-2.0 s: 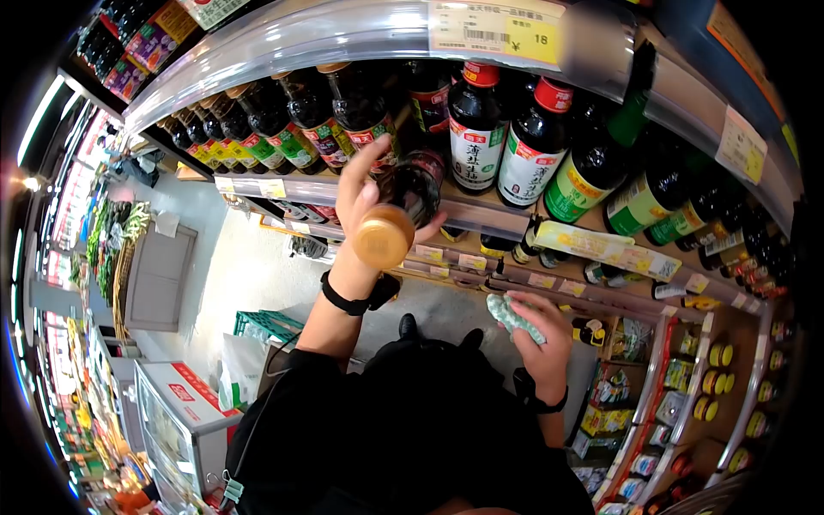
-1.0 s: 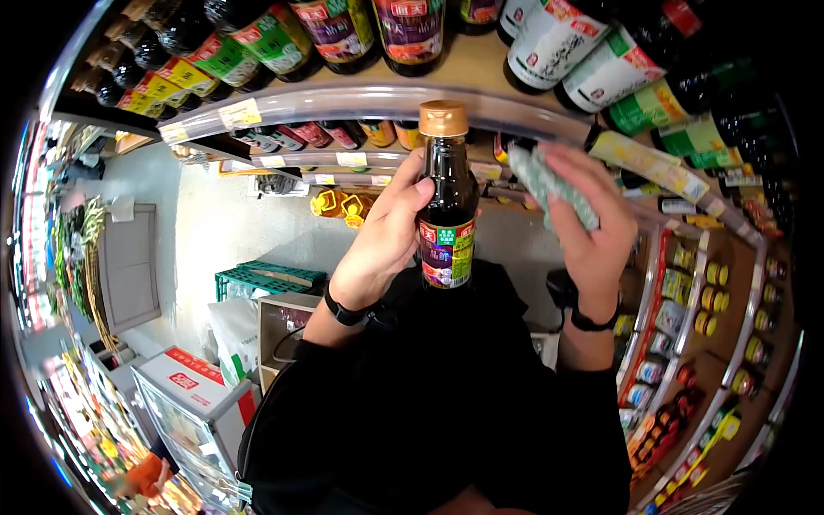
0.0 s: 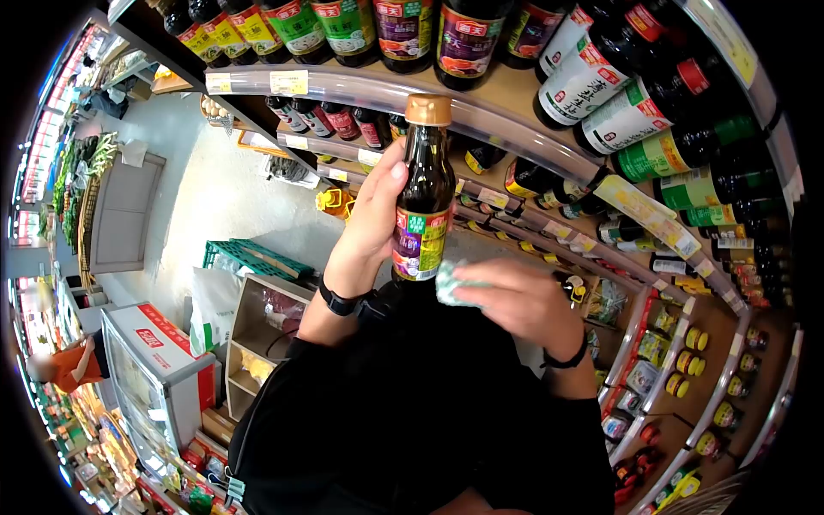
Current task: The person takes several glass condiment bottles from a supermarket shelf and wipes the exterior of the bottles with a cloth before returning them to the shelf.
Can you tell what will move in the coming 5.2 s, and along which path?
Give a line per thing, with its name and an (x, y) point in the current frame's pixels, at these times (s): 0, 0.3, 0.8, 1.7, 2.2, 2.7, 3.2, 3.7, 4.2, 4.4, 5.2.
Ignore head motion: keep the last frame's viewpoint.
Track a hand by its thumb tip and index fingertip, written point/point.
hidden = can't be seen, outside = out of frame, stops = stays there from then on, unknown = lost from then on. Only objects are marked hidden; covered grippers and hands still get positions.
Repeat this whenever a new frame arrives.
gold-capped sauce bottle with purple label: (424, 200) (468, 251) (453, 234) (457, 245) (473, 255) (452, 232) (464, 254) (462, 223) (472, 260) (465, 254) (429, 221)
green and white cloth: (453, 283) (543, 172) (533, 189) (564, 246) (515, 230) (552, 294) (475, 224) (494, 274) (492, 207) (480, 212) (520, 259)
left hand: (395, 153)/(435, 139) (463, 235)/(484, 182) (414, 180)/(471, 174) (413, 179)/(477, 185) (427, 199)/(487, 195) (396, 183)/(450, 153) (414, 187)/(463, 181) (429, 174)/(448, 163) (477, 215)/(477, 187) (442, 190)/(468, 185) (349, 163)/(405, 145)
right hand: (483, 287)/(463, 274) (551, 199)/(549, 164) (549, 202)/(545, 155) (571, 253)/(566, 219) (524, 254)/(516, 221) (564, 297)/(549, 276) (488, 259)/(475, 228) (517, 290)/(500, 271) (505, 235)/(488, 204) (492, 242)/(476, 212) (535, 267)/(516, 244)

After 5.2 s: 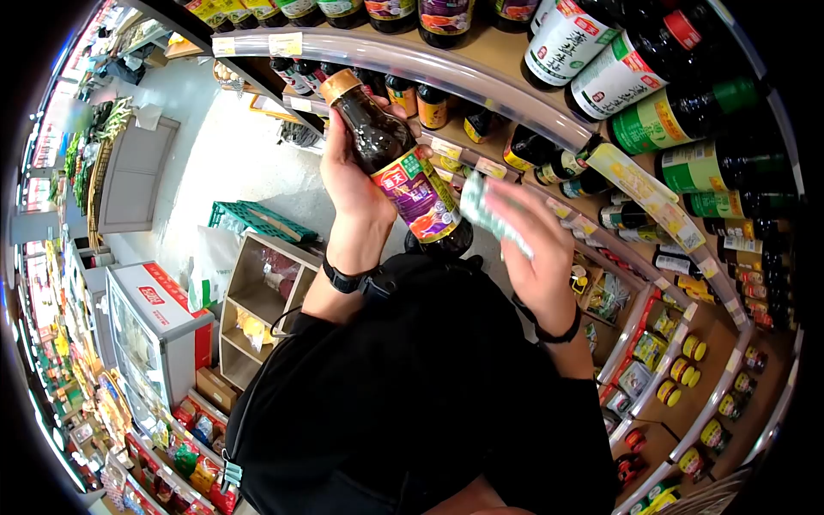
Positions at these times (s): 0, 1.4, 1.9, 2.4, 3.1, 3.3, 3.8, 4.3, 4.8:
gold-capped sauce bottle with purple label: (400, 170) (377, 137) (378, 146) (405, 130) (492, 16) (500, 1) (520, 1) (537, 10) outside
green and white cloth: (489, 212) (483, 223) (440, 240) (493, 213) (541, 234) (541, 235) (552, 239) (552, 236) (563, 241)
left hand: (326, 111)/(379, 95) (283, 100)/(326, 72) (252, 107)/(323, 62) (287, 104)/(362, 39) outside outside outside outside (594, 4)/outside
right hand: (508, 225)/(483, 194) (479, 237)/(474, 227) (447, 245)/(438, 214) (487, 206)/(481, 178) (544, 228)/(540, 201) (543, 232)/(540, 205) (555, 234)/(553, 208) (557, 232)/(555, 205) (566, 235)/(565, 209)

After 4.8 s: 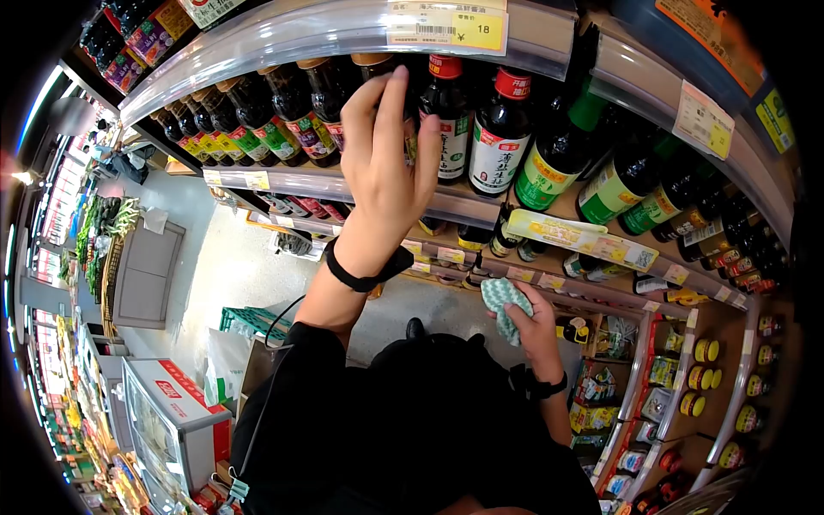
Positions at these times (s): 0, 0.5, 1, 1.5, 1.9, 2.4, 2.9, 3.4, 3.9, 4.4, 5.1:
soy sauce bottle with white label and red neck: (447, 122) (438, 125) (416, 193) (410, 268) (414, 304) (383, 274) (381, 284) (379, 274) (376, 293) (361, 284) (400, 295)
green and white cloth: (506, 305) (515, 310) (511, 308) (523, 301) (398, 254) (381, 343) (397, 247) (385, 318) (384, 263) (371, 324) (399, 256)
left hand: (426, 112)/(401, 63) (459, 132)/(415, 72) (455, 217)/(396, 162) (357, 236)/(420, 221) (382, 273)/(405, 234) (329, 251)/(374, 223) (333, 266)/(390, 249) (326, 254)/(376, 245) (310, 272)/(381, 257) (313, 259)/(366, 236) (365, 266)/(404, 259)
right hand: (506, 300)/(503, 277) (517, 303)/(512, 282) (513, 302)/(509, 280) (526, 303)/(528, 270) (425, 267)/(397, 237) (402, 355)/(382, 338) (426, 257)/(387, 228) (405, 326)/(377, 312) (413, 271)/(377, 248) (394, 331)/(368, 318) (416, 275)/(398, 243)

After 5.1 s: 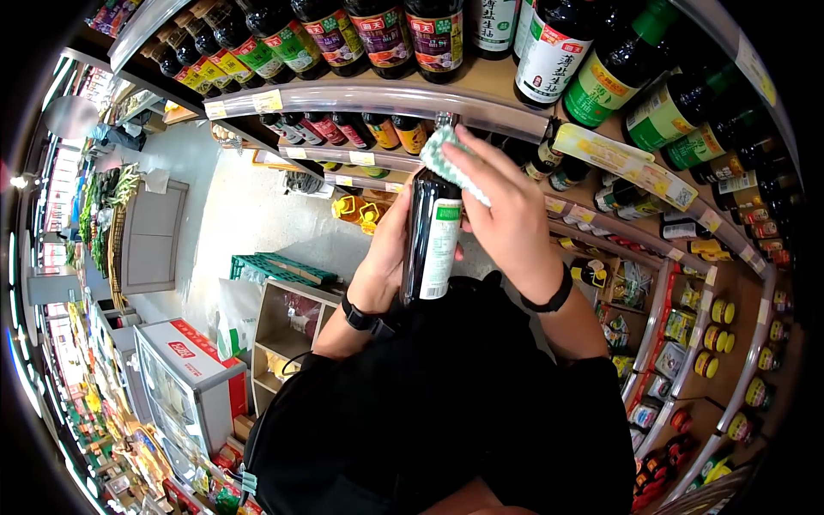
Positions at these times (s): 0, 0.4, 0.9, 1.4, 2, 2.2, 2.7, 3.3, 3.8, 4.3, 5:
soy sauce bottle with white label and red neck: (434, 216) (405, 200) (397, 200) (376, 188) (386, 190) (409, 182) (467, 227) (448, 233) (447, 178) (480, 125) (484, 71)
green and white cloth: (448, 160) (421, 276) (460, 227) (414, 288) (476, 227) (480, 221) (519, 159) (499, 163) (520, 179) (508, 194) (528, 130)
left hand: (400, 178)/(443, 172) (376, 183)/(422, 167) (343, 173)/(415, 157) (336, 156)/(382, 144) (336, 169)/(395, 146) (404, 198)/(408, 141) (452, 241)/(464, 168) (431, 261)/(446, 181) (404, 155)/(463, 128) (491, 149)/(497, 67) (522, 118)/(469, 36)
right hand: (467, 183)/(449, 143) (444, 287)/(419, 269) (481, 239)/(452, 208) (428, 300)/(411, 292) (490, 231)/(478, 207) (485, 219)/(471, 186) (543, 169)/(516, 134) (526, 173)/(491, 146) (523, 184)/(511, 153) (461, 219)/(483, 147) (489, 142)/(524, 90)

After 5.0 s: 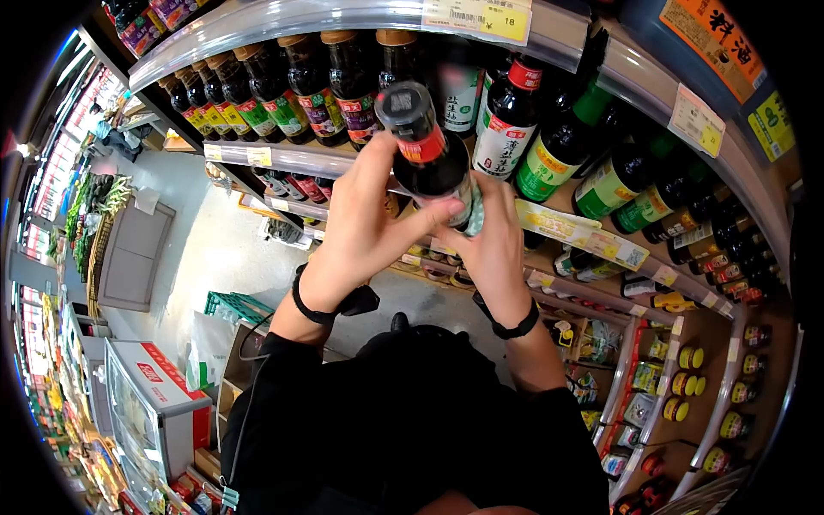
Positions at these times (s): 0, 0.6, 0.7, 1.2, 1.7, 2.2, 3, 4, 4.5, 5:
soy sauce bottle with white label and red neck: (433, 161) (452, 118) (455, 113) (461, 106) (462, 109) (455, 110) stops
soy sauce bottle with white label and red neck: (507, 129) (507, 129) (507, 129) (507, 129) (507, 129) (507, 129) (501, 125) (447, 215) (435, 275) (427, 302)
green and white cloth: (472, 209) (532, 299) (530, 303) (525, 313) (515, 324) (525, 330) (553, 333) (545, 326) (514, 294) (456, 261)
left hand: (456, 204)/(419, 133) (469, 144)/(444, 79) (469, 139)/(445, 73) (477, 124)/(443, 60) (478, 116)/(449, 56) (471, 114)/(477, 73) (525, 143)/(501, 76) (501, 268)/(385, 202) (413, 266)/(441, 231) (421, 317)/(425, 254)
right hand: (438, 219)/(471, 173) (527, 291)/(532, 274) (526, 297)/(532, 280) (524, 309)/(530, 288) (517, 324)/(512, 302) (527, 328)/(522, 308) (553, 331)/(549, 313) (544, 323)/(541, 305) (516, 294)/(514, 267) (477, 268)/(442, 243)

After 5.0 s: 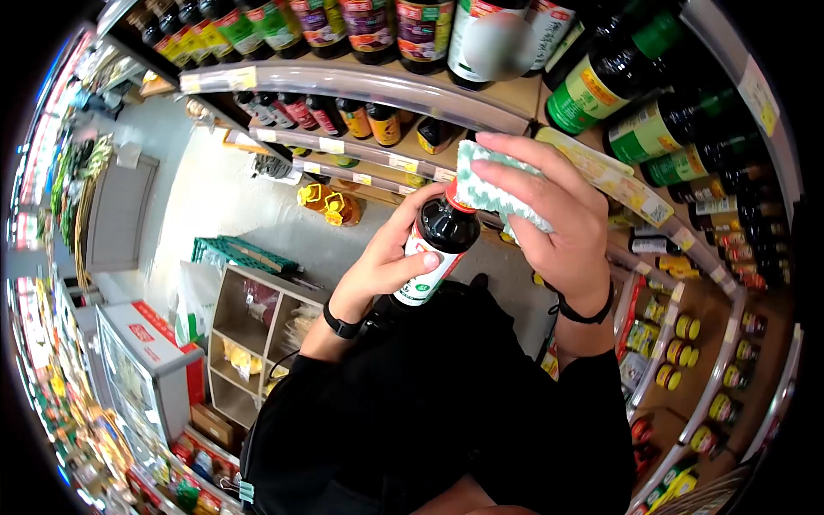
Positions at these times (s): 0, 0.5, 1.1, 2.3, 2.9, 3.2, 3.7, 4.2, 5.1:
soy sauce bottle with white label and red neck: (440, 238) (441, 263) (428, 283) (396, 257) (432, 229) (415, 204) (421, 210) (394, 218) (426, 215)
green and white cloth: (496, 187) (522, 192) (442, 281) (572, 368) (466, 198) (457, 248) (448, 152) (435, 209) (505, 258)
left hand: (440, 256)/(441, 180) (446, 291)/(425, 209) (426, 292)/(391, 238) (392, 277)/(360, 197) (419, 224)/(401, 163) (386, 185)/(405, 164) (392, 196)/(434, 175) (345, 202)/(416, 160) (392, 196)/(450, 187)
right hand: (518, 198)/(483, 161) (537, 184)/(506, 156) (456, 277)/(419, 281) (597, 424)/(581, 397) (474, 210)/(453, 176) (475, 255)/(452, 248) (470, 161)/(439, 126) (456, 210)/(422, 182) (528, 253)/(495, 242)

